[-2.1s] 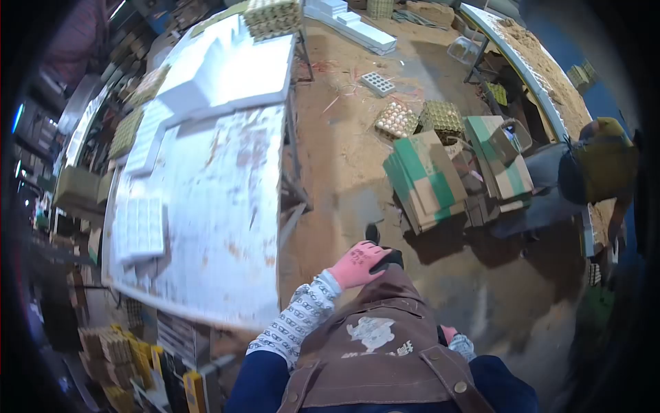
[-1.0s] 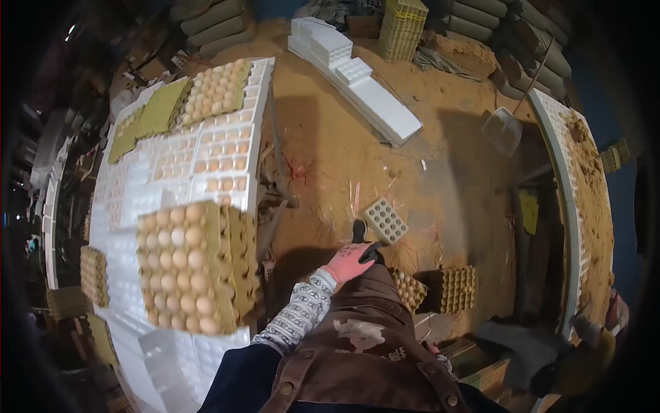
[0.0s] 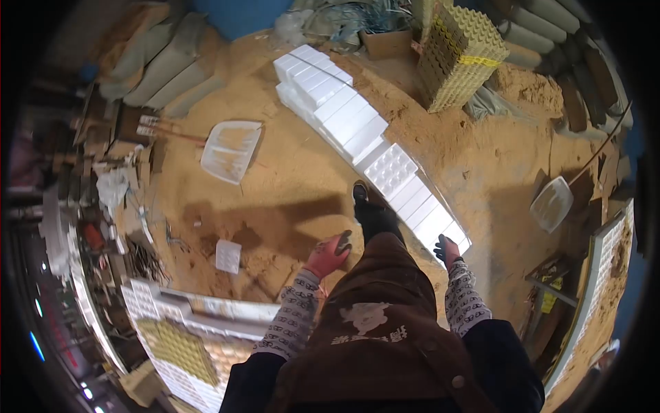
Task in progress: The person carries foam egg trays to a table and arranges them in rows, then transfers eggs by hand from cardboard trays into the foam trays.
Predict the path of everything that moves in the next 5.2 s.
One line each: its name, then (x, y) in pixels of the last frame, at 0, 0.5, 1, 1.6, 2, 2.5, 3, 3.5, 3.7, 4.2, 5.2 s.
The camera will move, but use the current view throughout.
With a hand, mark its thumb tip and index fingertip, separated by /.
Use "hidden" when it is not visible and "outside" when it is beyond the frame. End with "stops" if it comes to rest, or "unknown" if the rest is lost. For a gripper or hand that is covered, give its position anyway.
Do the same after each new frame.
stack of white foam egg trays: (332, 101) (332, 101) (324, 106) (329, 112) (323, 127) (413, 251) (449, 327) outside outside outside outside
left hand: (349, 250)/(347, 231) (278, 123)/(278, 113) (280, 55)/(275, 53) (275, 69)/(276, 74) (278, 80)/(274, 87) (348, 97)/(352, 109) (566, 230)/(560, 237) (548, 384)/(548, 384) outside unknown
right hand: (441, 233)/(438, 235) (383, 155)/(393, 157) (389, 189)/(398, 197) (380, 179)/(382, 175) (385, 222)/(385, 220) outside (355, 399)/(366, 404) outside outside outside unknown

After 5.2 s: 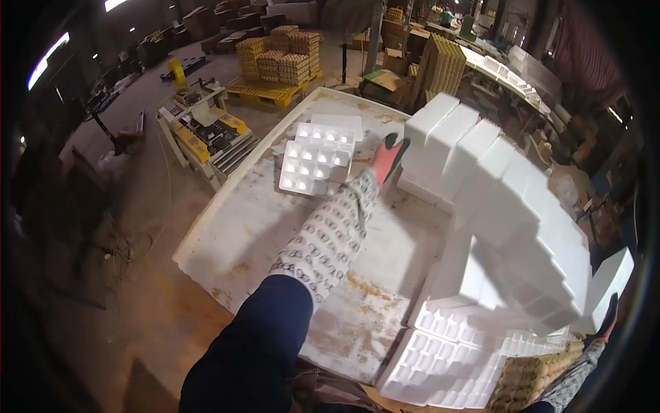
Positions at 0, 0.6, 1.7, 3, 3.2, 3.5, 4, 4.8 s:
white foam egg tray: (325, 139) (312, 126) (277, 154) (313, 105) (317, 102) (317, 102) (323, 96) (323, 96)
white foam egg tray: (315, 168) (318, 176) (293, 264) (293, 264) (293, 264) (293, 264) (293, 264) hidden
white foam egg tray: hidden (375, 125) (343, 99) (347, 94) (348, 94) (348, 94) (348, 94) (354, 99)
white foam egg tray: hidden hidden hidden (414, 134) (414, 134) (414, 134) (414, 134) (420, 120)
left hand: (432, 151)/(424, 141) (314, 162)/(321, 137) (269, 166)/(266, 147) (331, 129)/(332, 118) (336, 126)/(336, 116) (338, 126)/(335, 113) (340, 116)/(338, 105) (373, 130)/(376, 120)
right hand: (612, 310)/(608, 304) (425, 120)/(431, 101) (358, 91)/(367, 98) (370, 161)/(398, 143) (367, 173)/(387, 156) (387, 137)/(398, 124) (401, 128)/(414, 121) (423, 115)/(434, 110)

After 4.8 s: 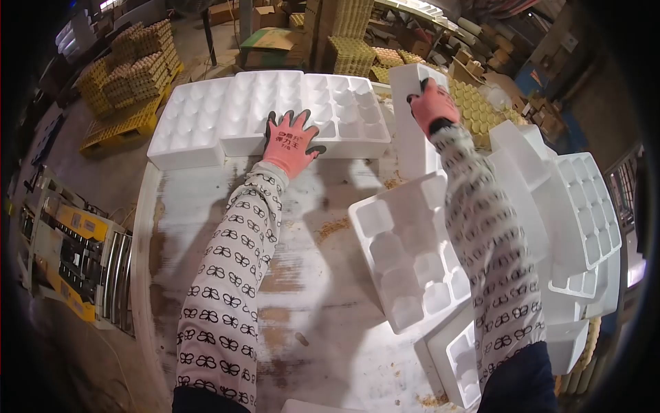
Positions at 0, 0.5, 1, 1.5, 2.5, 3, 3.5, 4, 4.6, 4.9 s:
white foam egg tray: hidden hidden hidden hidden outside outside (210, 346) (187, 326) (179, 331) (179, 331)
white foam egg tray: (418, 116) (409, 111) (403, 109) (408, 116) stops
white foam egg tray: hidden hidden hidden hidden (448, 243) (345, 247) (262, 201) stops
white foam egg tray: hidden hidden hidden hidden (516, 230) (516, 230) (508, 220) (392, 261) (377, 228) (371, 197)
white foam egg tray: hidden hidden hidden hidden hidden hidden hidden (514, 209) (468, 227) (438, 195)
left hand: (314, 152)/(313, 129) (309, 149)/(312, 128) (310, 148)/(312, 128) (311, 145)/(312, 122) outside outside (212, 392)/(219, 372) (185, 383)/(198, 359) (368, 298)/(369, 266) (359, 264)/(361, 232)
right hand: (412, 100)/(425, 85) (392, 114)/(409, 95) (384, 110)/(396, 100) (361, 114)/(381, 101) (430, 271)/(460, 228) (275, 279)/(317, 234) (456, 195)/(484, 154) (380, 204)/(420, 148) (469, 269)/(476, 240) (453, 240)/(446, 215)

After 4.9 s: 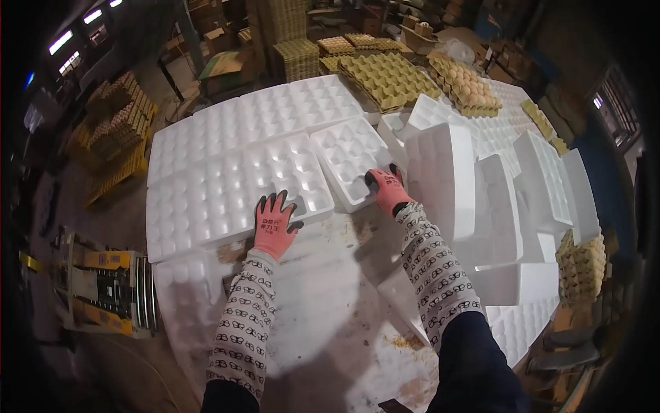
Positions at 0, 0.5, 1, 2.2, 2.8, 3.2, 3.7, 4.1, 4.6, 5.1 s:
white foam egg tray: (441, 181) (425, 206) (253, 289) (241, 295) (241, 295) (241, 295) (241, 295) (241, 295) (241, 295) hidden
white foam egg tray: (407, 299) (407, 299) (398, 311) (314, 270) stops
white foam egg tray: hidden hidden (458, 227) (354, 395) (207, 378) (218, 396) (214, 385) stops
white foam egg tray: hidden hidden hidden (434, 244) (401, 246) stops
white foam egg tray: hidden hidden hidden hidden hidden (530, 258) (540, 251) (337, 404) (294, 402) (290, 391)
white foam egg tray: hidden hidden hidden hidden (567, 210) (567, 210) (578, 191) (476, 357) (370, 358) (370, 358)
white foam egg tray: hidden hidden hidden hidden hidden (586, 225) (586, 225) (586, 225) (586, 225) (507, 252)
left hand: (297, 228)/(292, 205) (371, 283)/(359, 241) (278, 343)/(266, 315) outside/(363, 408) (240, 405)/(222, 395) outside/(272, 411) (537, 282)/(541, 257) outside outside (445, 315)/(437, 299)
right hand: (379, 193)/(367, 174) (447, 205)/(476, 174) (368, 328)/(391, 288) (446, 293)/(448, 264) (515, 264)/(541, 234) (567, 285)/(589, 267) (575, 237)/(586, 219) (506, 380)/(507, 376) (489, 309)/(506, 277) (504, 266)/(512, 235)

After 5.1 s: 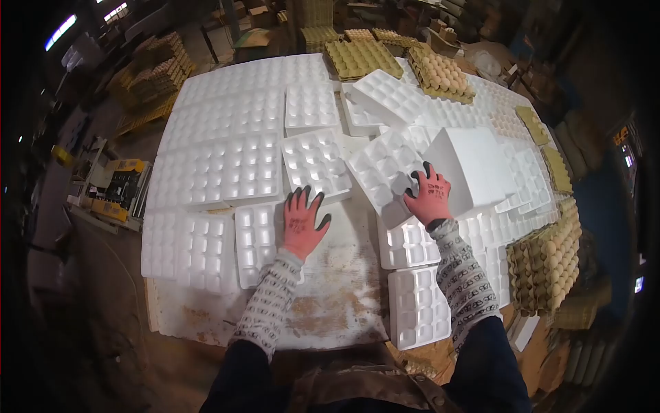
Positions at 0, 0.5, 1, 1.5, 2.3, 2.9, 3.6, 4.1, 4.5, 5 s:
white foam egg tray: (390, 173) (384, 176) (367, 141) (364, 136) (372, 147) (365, 156) stops
white foam egg tray: hidden hidden hidden hidden hidden (430, 180) (418, 189) (364, 220) (214, 338) (199, 314)
white foam egg tray: hidden hidden hidden hidden hidden hidden (472, 161) (329, 247) stops
white foam egg tray: hidden hidden hidden hidden hidden hidden (489, 161) (466, 179) (391, 223) (393, 207)
left hand: (325, 217)/(317, 197) (308, 201)/(306, 187) (307, 198)/(305, 190) (308, 199)/(304, 190) (399, 265)/(398, 243) (316, 198)/(318, 179) (401, 215)/(376, 189) (330, 260)/(313, 231) (201, 364)/(187, 347) (222, 327)/(210, 308)
right hand: (402, 199)/(415, 173) (389, 183)/(401, 169) (375, 145)/(381, 143) (377, 140)/(381, 138) (384, 143)/(386, 139) (375, 153)/(379, 146) (478, 182)/(504, 163) (475, 213)/(479, 205) (333, 266)/(344, 248) (382, 254)/(388, 231)

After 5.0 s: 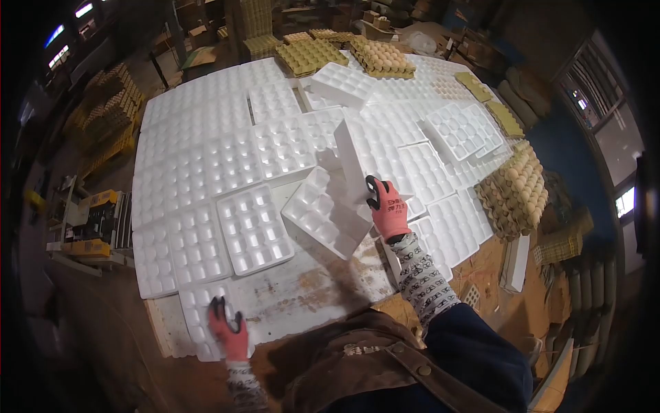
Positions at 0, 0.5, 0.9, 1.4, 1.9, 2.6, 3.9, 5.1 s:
white foam egg tray: (211, 318) (214, 319) (214, 319) (214, 319) (169, 340) (190, 325) (193, 321) hidden
white foam egg tray: (328, 210) (334, 204) (310, 204) (305, 210) stops
white foam egg tray: (371, 160) (440, 195) (440, 190) (303, 327) (215, 327) (237, 312) (232, 311) hidden
white foam egg tray: (456, 130) (456, 130) (456, 130) (456, 130) (456, 130) (459, 132) (284, 299) (288, 302)
white foam egg tray: (485, 129) (485, 129) (485, 129) (485, 129) (485, 129) (485, 129) (470, 133) (361, 195)
left hand: (242, 318)/(225, 300) (343, 249)/(347, 221) (316, 252)/(321, 223) (276, 350)/(258, 333) (147, 350)/(137, 344) (224, 314)/(206, 303) (295, 319)/(270, 314) (218, 307)/(196, 299)
right hand: (372, 200)/(373, 178) (438, 237)/(444, 209) (444, 229)/(443, 215) (353, 360)/(334, 357) (332, 346)/(318, 330) (467, 164)/(467, 145) (467, 138)/(472, 133) (329, 225)/(338, 211)

